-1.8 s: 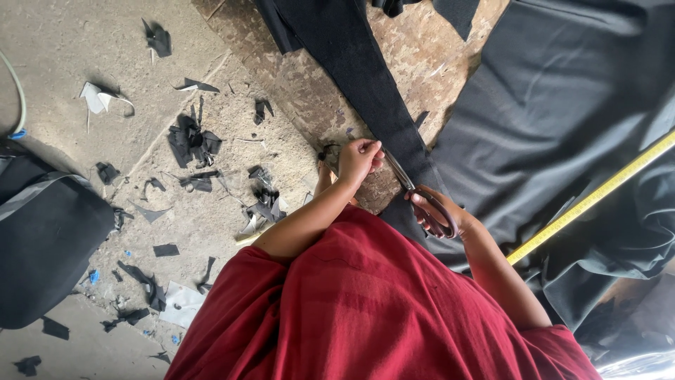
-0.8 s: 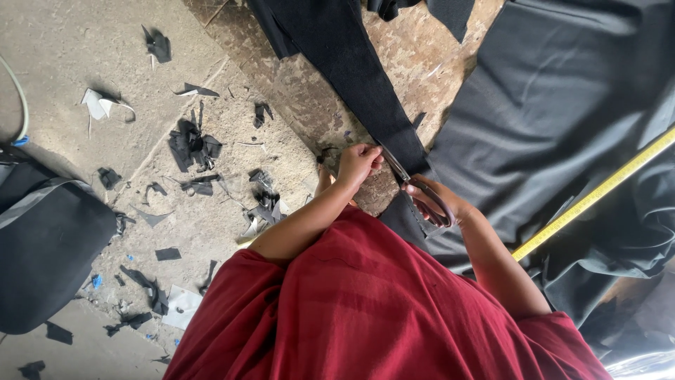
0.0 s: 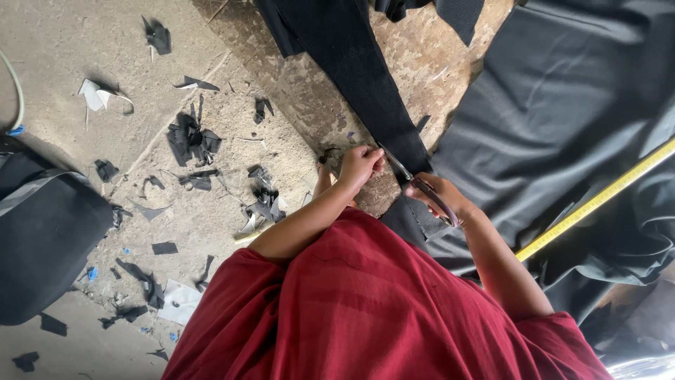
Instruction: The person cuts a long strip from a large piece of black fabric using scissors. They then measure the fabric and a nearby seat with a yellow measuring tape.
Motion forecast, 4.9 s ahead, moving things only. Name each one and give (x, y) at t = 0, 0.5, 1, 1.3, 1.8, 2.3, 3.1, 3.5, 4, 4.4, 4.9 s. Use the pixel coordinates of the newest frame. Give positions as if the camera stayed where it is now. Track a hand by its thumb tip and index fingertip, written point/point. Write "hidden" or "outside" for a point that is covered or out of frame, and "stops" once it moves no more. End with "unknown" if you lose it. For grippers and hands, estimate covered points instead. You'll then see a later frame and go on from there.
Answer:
large metal scissors: (418, 184) (412, 177) (466, 201) (493, 253) (422, 287) (409, 266) (404, 258) (402, 257) (411, 255) (417, 254) (427, 271)
long black fabric strip: (364, 79) (364, 82) (372, 95) (372, 91) (377, 86) (375, 82) stops
left hand: (383, 150)/(383, 154) (379, 153)/(382, 156) (389, 187)/(388, 181) (430, 228)/(439, 224) (417, 230)/(437, 227) (430, 232)/(441, 232) (435, 239)/(431, 238) (433, 238)/(430, 237) (433, 243)/(431, 241) (431, 245)/(431, 244) (427, 249)/(428, 239)
right hand: (407, 191)/(410, 190) (399, 184)/(404, 184) (454, 203)/(449, 207) (475, 243)/(477, 244) (416, 286)/(412, 282) (412, 258)/(399, 254) (410, 248)/(396, 247) (408, 249)/(394, 248) (415, 248)/(401, 248) (420, 245)/(407, 245) (425, 266)/(412, 271)

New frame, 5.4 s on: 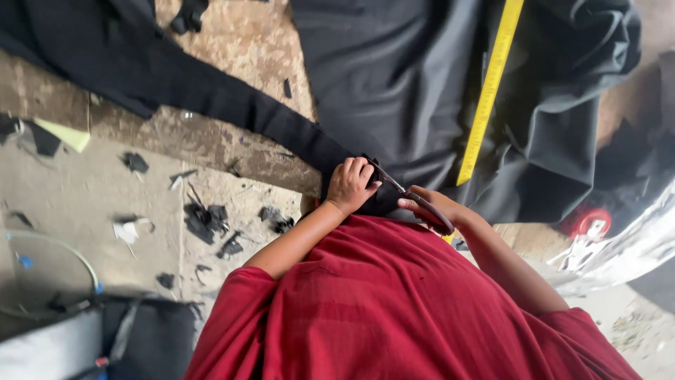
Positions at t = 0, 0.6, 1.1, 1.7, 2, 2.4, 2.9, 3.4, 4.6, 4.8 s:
large metal scissors: (409, 196) (412, 192) (417, 191) (418, 189) (415, 189) (411, 186) (407, 186) (401, 181) (378, 167) (378, 169)
long black fabric strip: (227, 100) (257, 111) (261, 115) (257, 113) (257, 116) (258, 116) (260, 115) (257, 116) (253, 119) (252, 120)
left hand: (379, 182)/(369, 171) (381, 176)/(372, 171) (380, 177)/(371, 175) (373, 178)/(372, 175) (373, 176)/(375, 174) (374, 177)/(376, 174) (376, 176)/(377, 174) (376, 178)/(376, 174) (365, 189)/(370, 181) (364, 191)/(368, 181)
right hand: (399, 204)/(405, 205) (404, 199)/(412, 205) (409, 202)/(417, 200) (410, 200)/(420, 200) (405, 201)/(414, 197) (399, 199)/(410, 195) (394, 197)/(406, 192) (388, 194)/(400, 185) (364, 179)/(376, 166) (366, 183)/(378, 172)

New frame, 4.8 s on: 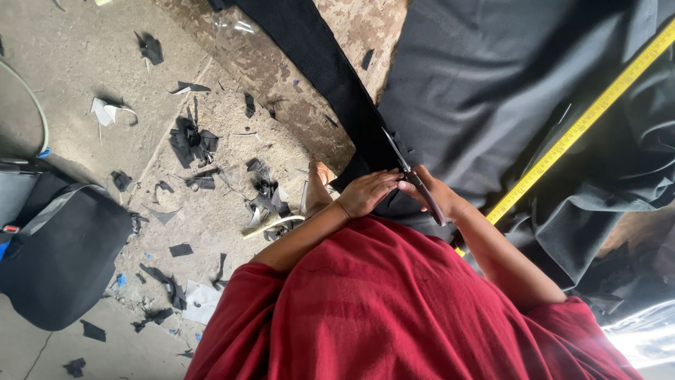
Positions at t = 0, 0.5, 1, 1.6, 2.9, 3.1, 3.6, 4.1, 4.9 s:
large metal scissors: (410, 175) (406, 170) (400, 162) (394, 153) (389, 148) (390, 158) (387, 177) (369, 157) (360, 146)
long black fabric strip: (325, 65) (326, 66) (323, 66) (320, 66) (307, 62) (306, 65) (304, 65) (299, 64) (295, 64)
left hand: (393, 188)/(400, 182) (390, 193)/(400, 186) (388, 196)/(400, 190) (391, 200)/(403, 194) (358, 173)/(355, 162) (337, 131)/(347, 138) (359, 143)/(352, 146) (354, 151)/(349, 158) (350, 156)/(348, 160)
right hand: (394, 182)/(406, 178) (390, 172)/(400, 173) (382, 168)/(398, 161) (376, 155)/(392, 152) (369, 171)/(369, 159) (365, 178)/(365, 166) (371, 180)/(379, 188) (355, 157)/(363, 159) (345, 145)/(356, 150)

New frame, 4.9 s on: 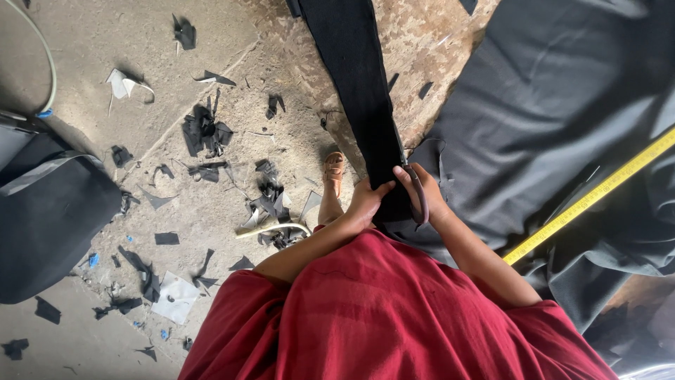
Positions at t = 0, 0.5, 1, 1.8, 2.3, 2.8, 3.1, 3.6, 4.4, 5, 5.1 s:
large metal scissors: (407, 171) (403, 157) (397, 146) (387, 126) (385, 112) (384, 93) (383, 88) (382, 78) (384, 62) (430, 198) (434, 207)
left hand: (395, 179)/(391, 181) (396, 183)/(388, 184) (392, 188)/(383, 189) (390, 197)/(378, 182) (388, 208)/(379, 208) (385, 213)/(379, 211) (385, 216)/(380, 212) (388, 223)/(382, 222) (387, 238)/(380, 233) (397, 231)/(398, 222) (402, 228)/(406, 216)
right hand: (395, 168)/(399, 173) (389, 155)/(396, 164) (381, 143)/(388, 151) (371, 120)/(380, 137) (364, 103)/(379, 120) (361, 87)/(379, 102) (360, 82)/(378, 98) (357, 69)/(375, 88) (367, 50)/(378, 73) (411, 201)/(412, 193) (412, 222)/(416, 203)

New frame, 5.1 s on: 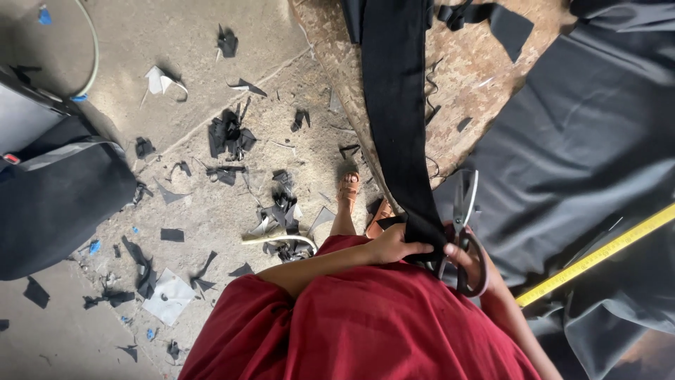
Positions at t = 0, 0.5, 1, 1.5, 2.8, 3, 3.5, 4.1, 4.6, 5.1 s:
large metal scissors: (463, 232) (492, 263) (584, 308) (637, 363) (481, 216) (504, 264) (590, 371) (541, 366) (632, 359) (632, 359)
long black fabric strip: (398, 116) (399, 135) (461, 178) (504, 215) outside outside stops
large black fabric sheet: (585, 169) (585, 169) (585, 169) (585, 169) (585, 169) (585, 169) (585, 169) (585, 169) (629, 59) (593, 101)
left hand: (433, 249)/(436, 237) (423, 183)/(434, 195) (424, 86)/(420, 88) (414, 70)/(404, 56) unknown
right hand: (441, 244)/(444, 227) (470, 287)/(477, 257) (557, 331)/(562, 298) (609, 367)/(614, 346) (477, 203)/(485, 212) (503, 242)/(510, 261) (590, 354)/(603, 375) (544, 370)/(556, 365) outside outside

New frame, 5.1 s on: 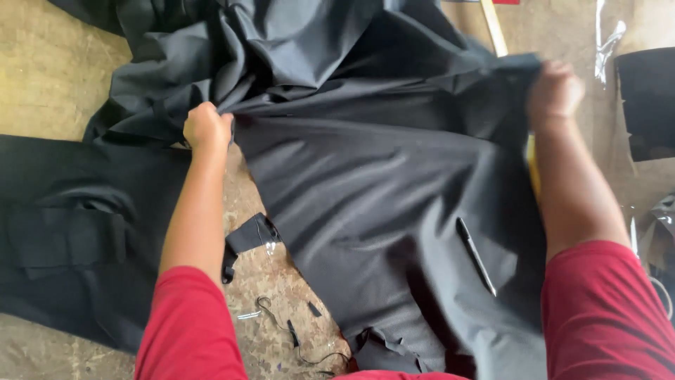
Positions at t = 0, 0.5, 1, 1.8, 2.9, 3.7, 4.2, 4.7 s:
large black fabric sheet: (364, 148) (379, 145) (396, 174) (433, 250) (422, 286) (400, 174) (408, 149) (423, 140)
yellow measuring ruler: (530, 153) (530, 153) (530, 153) (651, 267) hidden (404, 288) (365, 268) (365, 268)
pen with black cap: (476, 256) (476, 256) (569, 299) outside hidden (630, 180) (629, 121) hidden
left hand: (228, 115)/(215, 116) (228, 123)/(191, 100) (365, 327)/(342, 305) outside outside (286, 187)/(272, 180) (302, 100)/(268, 99) (330, 69)/(303, 58)
right hand: (549, 81)/(549, 78) (576, 96)/(600, 94) (491, 229)/(497, 227) (656, 301)/outside outside (580, 159)/(607, 156) (578, 84)/(584, 85) (598, 95)/(636, 87)

